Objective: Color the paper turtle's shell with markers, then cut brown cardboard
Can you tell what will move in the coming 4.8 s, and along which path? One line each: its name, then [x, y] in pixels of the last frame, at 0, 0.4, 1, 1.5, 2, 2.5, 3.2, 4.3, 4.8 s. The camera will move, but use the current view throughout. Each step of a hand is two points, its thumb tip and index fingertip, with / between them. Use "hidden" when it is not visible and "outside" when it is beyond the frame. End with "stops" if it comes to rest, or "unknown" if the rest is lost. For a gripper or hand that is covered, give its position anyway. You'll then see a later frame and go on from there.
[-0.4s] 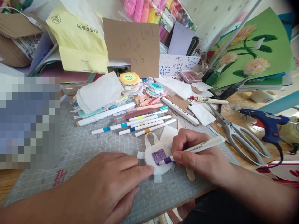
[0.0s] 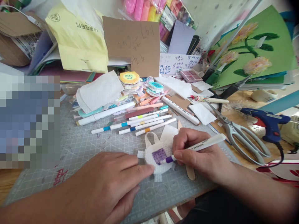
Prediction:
white marker with purple band: [193, 148] [194, 148] [197, 146] [196, 146] [199, 142] [198, 138] [198, 140] [192, 149] [195, 147]
right hand: [172, 152]/[184, 155] [172, 153]/[184, 156] [175, 149]/[184, 153] [175, 148]/[185, 151] [178, 146]/[188, 149] [178, 142]/[187, 143] [177, 143]/[186, 146] [167, 153]/[179, 156] [171, 151]/[182, 155]

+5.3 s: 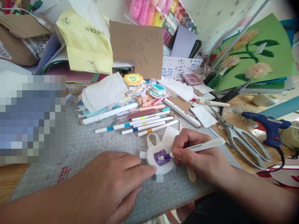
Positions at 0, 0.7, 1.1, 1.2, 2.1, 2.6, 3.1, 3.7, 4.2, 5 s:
white marker with purple band: [193, 149] [238, 135] [201, 151] [197, 151] [199, 145] [248, 133] [208, 142] [188, 146] [193, 144] [199, 141]
small white marker cap: hidden [132, 160] hidden hidden hidden [128, 143] [137, 171] hidden hidden hidden
left hand: [135, 183]/[158, 176] [139, 162]/[143, 165] [141, 175]/[150, 179] [142, 174]/[151, 179] [140, 175]/[149, 180] [136, 148]/[143, 144] [138, 168]/[153, 169] [138, 175]/[153, 178] [140, 175]/[155, 176] [139, 173]/[155, 175]
right hand: [172, 152]/[182, 155] [211, 132]/[216, 136] [176, 155]/[186, 155] [174, 153]/[184, 155] [175, 148]/[185, 151] [245, 132]/[222, 125] [189, 142]/[194, 142] [170, 147]/[176, 151] [174, 143]/[179, 148] [180, 141]/[187, 144]

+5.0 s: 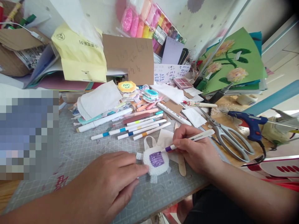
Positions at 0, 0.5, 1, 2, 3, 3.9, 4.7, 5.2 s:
white marker with purple band: [188, 141] [189, 141] [185, 152] [182, 158] [187, 155] [189, 145] [192, 146] [191, 147]
left hand: [135, 175]/[151, 176] [136, 178]/[145, 185] [135, 177]/[148, 178] [133, 178]/[143, 182] [134, 177]/[142, 185] [134, 176]/[142, 184] [135, 176]/[142, 185] [135, 176]/[141, 187]
right hand: [173, 142]/[179, 144] [175, 136]/[176, 142] [162, 155]/[167, 156] [159, 160]/[165, 163] [166, 159]/[175, 163] [168, 144]/[173, 148] [172, 149]/[178, 153] [169, 148]/[175, 152]

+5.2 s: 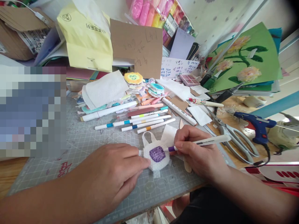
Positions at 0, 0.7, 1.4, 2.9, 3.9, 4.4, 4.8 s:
white marker with purple band: [198, 143] [186, 148] [190, 143] [197, 139] [197, 141] [194, 141] [193, 143]
left hand: [138, 168]/[144, 179] [138, 169]/[144, 177] [138, 169]/[146, 177] [141, 166]/[144, 178] [141, 166]/[147, 175] stops
right hand: [174, 143]/[180, 147] [163, 149]/[170, 153] [168, 142]/[173, 148] [174, 139]/[181, 144] [174, 141]/[181, 147] [171, 140]/[178, 147] [171, 142]/[179, 148]

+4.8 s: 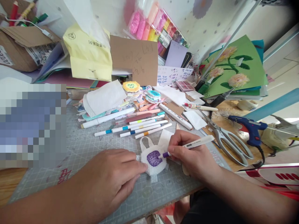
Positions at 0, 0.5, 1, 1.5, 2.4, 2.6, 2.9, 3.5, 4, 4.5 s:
white marker with purple band: [188, 147] [189, 145] [190, 146] [187, 149] [186, 150] [185, 149] [184, 149] [205, 132] [212, 142] [192, 146]
small white marker cap: hidden hidden hidden hidden hidden hidden hidden hidden [135, 151] [137, 175]
left hand: [138, 171]/[145, 180] [138, 170]/[146, 179] [138, 170]/[144, 180] [136, 171]/[144, 180] [136, 171]/[146, 178] [137, 170]/[146, 177] [139, 169]/[147, 176] [134, 160]/[143, 165] [136, 152]/[142, 153] [137, 173]/[151, 175]
right hand: [167, 147]/[174, 152] [168, 147]/[176, 153] [171, 149]/[177, 154] [166, 150]/[173, 156] [165, 152]/[172, 155] [166, 152]/[172, 156] [167, 150]/[174, 154] [185, 127]/[183, 128] [188, 137]/[186, 144] [173, 145]/[177, 149]

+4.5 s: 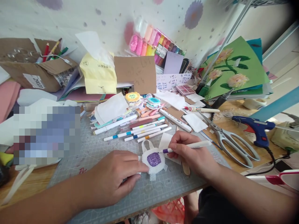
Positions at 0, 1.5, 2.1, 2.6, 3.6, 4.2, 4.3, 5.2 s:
white marker with purple band: [186, 147] [189, 151] [186, 148] [182, 151] [180, 151] [180, 151] [180, 154] [183, 150]
left hand: [139, 172]/[151, 174] [140, 171]/[148, 177] [141, 173]/[147, 179] [140, 173]/[149, 178] [141, 173]/[150, 178] [140, 172]/[150, 177] stops
right hand: [168, 146]/[173, 150] [171, 150]/[174, 156] [169, 146]/[172, 152] [164, 149]/[169, 155] [162, 151]/[168, 158] [163, 152]/[168, 159] [163, 153]/[168, 159] [165, 151]/[169, 156]

